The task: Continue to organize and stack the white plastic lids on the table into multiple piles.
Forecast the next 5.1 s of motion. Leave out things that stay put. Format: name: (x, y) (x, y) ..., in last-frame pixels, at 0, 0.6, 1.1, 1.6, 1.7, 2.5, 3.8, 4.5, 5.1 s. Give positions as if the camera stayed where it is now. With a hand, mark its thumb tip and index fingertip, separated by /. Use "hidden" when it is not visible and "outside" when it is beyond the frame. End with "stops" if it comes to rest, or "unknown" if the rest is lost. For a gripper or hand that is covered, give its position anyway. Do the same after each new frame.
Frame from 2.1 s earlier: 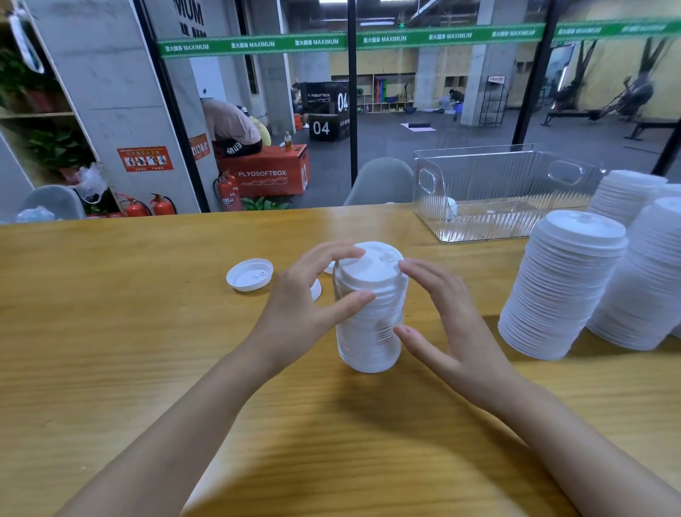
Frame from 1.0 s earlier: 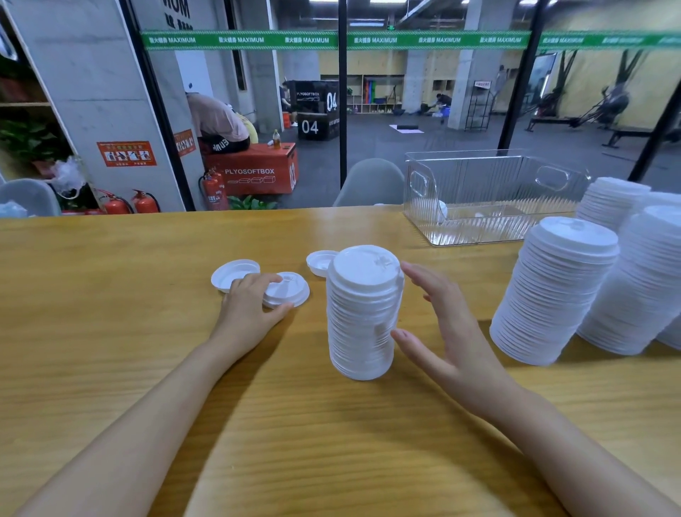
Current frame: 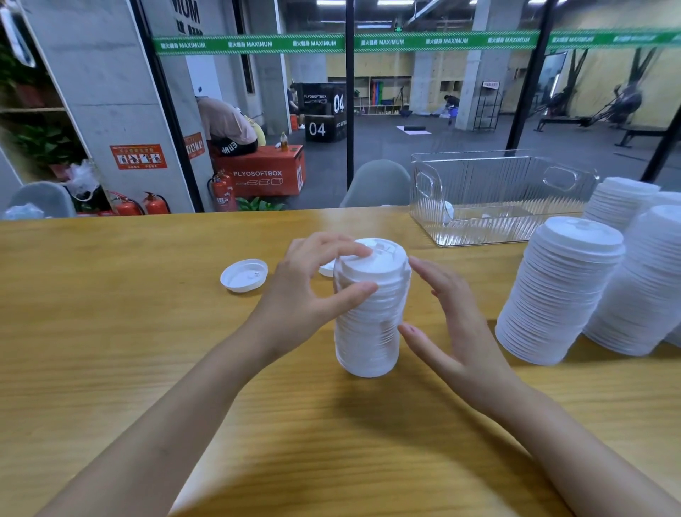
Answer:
white plastic lid: (245, 275) (245, 275) (250, 271) (268, 261) (283, 253) (369, 236) (373, 256) stops
white plastic lid: (329, 268) (329, 268) (329, 268) (329, 268) (329, 268) (329, 268) (329, 268) (318, 246) (274, 316)
left hand: (373, 286)/(375, 255) (302, 250)/(288, 230) (268, 277)/(240, 252) (283, 272)/(255, 232) (299, 270)/(275, 215) (389, 267)/(368, 223) (294, 266)/(296, 258) (317, 259)/(316, 258) (283, 312)/(272, 294)
right hand: (401, 322)/(409, 260) (402, 323)/(412, 259) (398, 322)/(408, 262) (401, 322)/(411, 260) (399, 321)/(409, 259) (398, 323)/(424, 246) (404, 314)/(412, 257) (418, 304)/(413, 258) (422, 306)/(423, 253)

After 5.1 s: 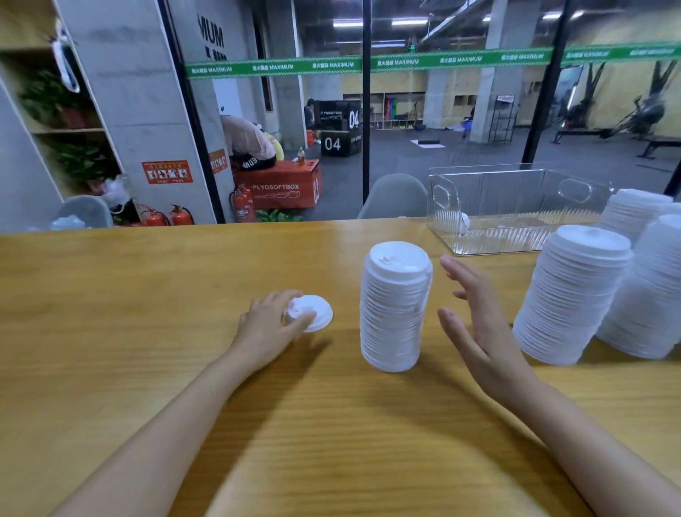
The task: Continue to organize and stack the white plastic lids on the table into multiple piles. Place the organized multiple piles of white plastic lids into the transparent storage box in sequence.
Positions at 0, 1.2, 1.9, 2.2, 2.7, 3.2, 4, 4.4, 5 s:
white plastic lid: (310, 312) (403, 253) hidden hidden hidden hidden hidden hidden hidden
stack of white plastic lids: (395, 307) (395, 307) (392, 305) (428, 303) (491, 297) stops
transparent ribbed storage box: (513, 210) (513, 210) (513, 210) (513, 210) (513, 210) (513, 210) (513, 210) (513, 210) (501, 203)
left hand: (312, 312)/(301, 296) (401, 273)/(396, 245) (395, 371)/(366, 282) (426, 363)/(403, 280) (482, 353)/(459, 281) (430, 287)/(432, 276) (469, 171)/(467, 172) (468, 178)/(457, 178) (473, 176)/(453, 187)
right hand: (443, 302)/(444, 256) (424, 312)/(420, 263) (392, 368)/(416, 289) (422, 361)/(451, 293) (503, 353)/(521, 308) (459, 313)/(455, 287) (540, 148)/(535, 147) (575, 177)/(571, 166) (550, 184)/(566, 187)

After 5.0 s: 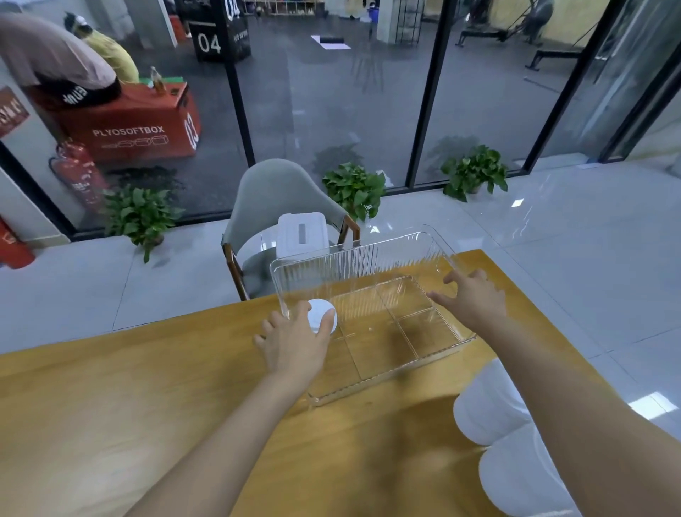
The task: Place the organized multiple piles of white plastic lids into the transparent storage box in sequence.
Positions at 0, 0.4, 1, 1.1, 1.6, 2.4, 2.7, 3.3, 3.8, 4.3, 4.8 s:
transparent ribbed storage box: (370, 317) (310, 357) outside outside outside outside outside outside stops
left hand: (327, 309)/(306, 306) (250, 348)/(226, 348) outside outside outside outside outside outside outside outside outside
right hand: (427, 292)/(446, 283) (365, 323)/(392, 310) outside/(222, 474) outside/(202, 502) outside outside outside outside outside outside outside

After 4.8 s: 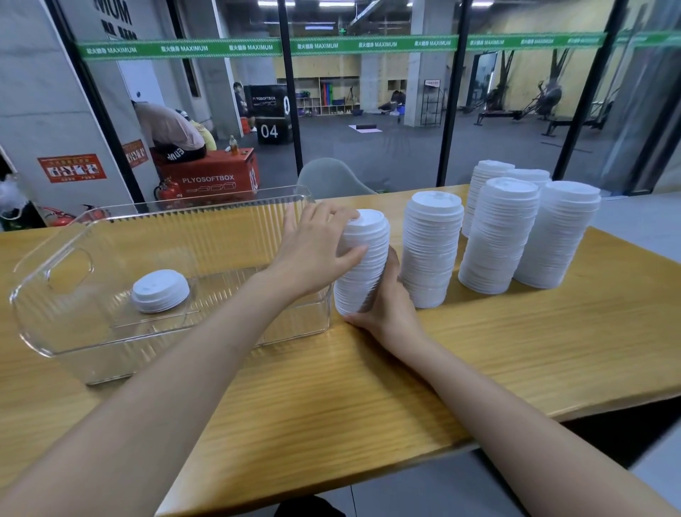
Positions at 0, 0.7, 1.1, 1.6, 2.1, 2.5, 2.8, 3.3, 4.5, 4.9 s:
stack of white plastic lids: (361, 263) (379, 201) (263, 140) (146, 225) (159, 254) (185, 247) stops
left hand: (364, 242)/(356, 211) (380, 165)/(379, 125) (228, 74)/(234, 39) (110, 199)/(107, 164) (129, 236)/(125, 195) (173, 272)/(166, 204) (169, 284)/(170, 223) (206, 276)/(212, 215) (445, 226)/(444, 193) (443, 226)/(442, 194)
right hand: (343, 314)/(385, 245) (350, 275)/(405, 181) (237, 223)/(289, 117) (125, 285)/(155, 208) (139, 302)/(169, 236) (199, 281)/(215, 251) (195, 308)/(231, 310) (248, 313)/(285, 315) (406, 298)/(459, 223) (402, 299)/(463, 223)

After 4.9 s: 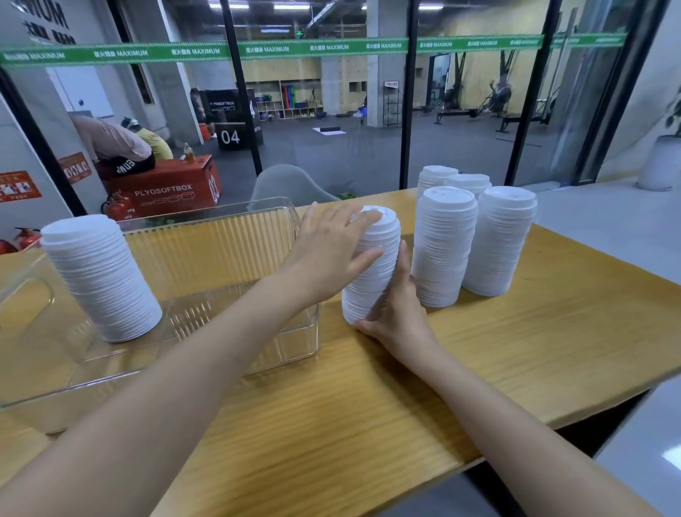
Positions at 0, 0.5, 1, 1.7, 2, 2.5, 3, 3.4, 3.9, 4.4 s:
stack of white plastic lids: (370, 267) (367, 241) (325, 161) (222, 112) (166, 172) (163, 254) (179, 272) stops
white plastic lid: hidden hidden hidden hidden (229, 323) (229, 323) (229, 323) (220, 316) (168, 196) (130, 219)
left hand: (379, 244)/(377, 209) (375, 217)/(372, 176) (324, 130)/(316, 76) (198, 71)/(185, 1) (138, 141)/(132, 87) (159, 235)/(153, 192) (167, 257)/(162, 210) (166, 281)/(162, 232) (123, 260)/(118, 231) (111, 251)/(114, 222)
right hand: (347, 322)/(403, 237) (346, 302)/(400, 212) (308, 236)/(362, 111) (222, 201)/(256, 56) (164, 247)/(195, 130) (151, 241)/(151, 258) (187, 309)/(211, 232) (220, 339)/(231, 279) (158, 219)/(204, 177) (135, 235)/(169, 202)

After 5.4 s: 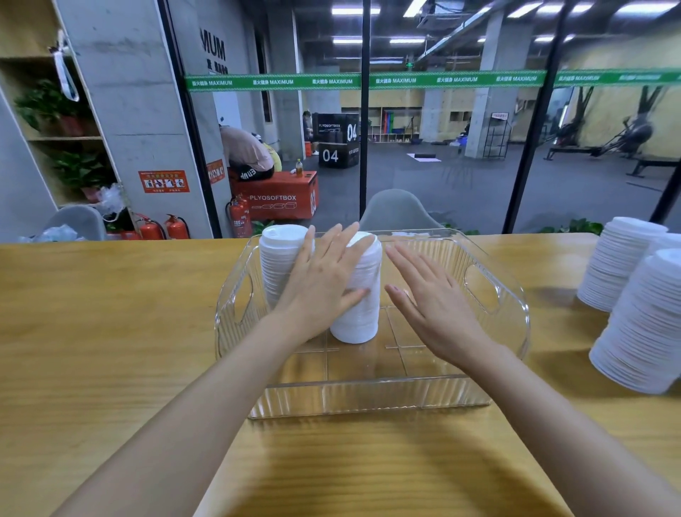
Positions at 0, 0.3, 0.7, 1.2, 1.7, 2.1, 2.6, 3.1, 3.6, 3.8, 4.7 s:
stack of white plastic lids: (645, 323) (645, 323) (645, 323) (645, 323) (657, 321) (623, 316) (611, 311) (611, 243) (521, 178) (478, 191) (416, 280)
left hand: (365, 286)/(366, 233) (351, 312)/(365, 239) (356, 304)/(375, 237) (499, 307)/(512, 259) outside outside (652, 308)/(651, 256) (676, 235)/outside (578, 153)/(575, 77) (516, 169)/(514, 96) (426, 270)/(436, 223)
right hand: (391, 284)/(383, 246) (392, 322)/(385, 315) (402, 333)/(393, 329) (583, 379)/(561, 346) outside (625, 385)/(676, 331) (586, 366)/(671, 301) (583, 321)/outside (484, 260)/(589, 150) (450, 271)/(534, 165) (433, 265)/(412, 286)

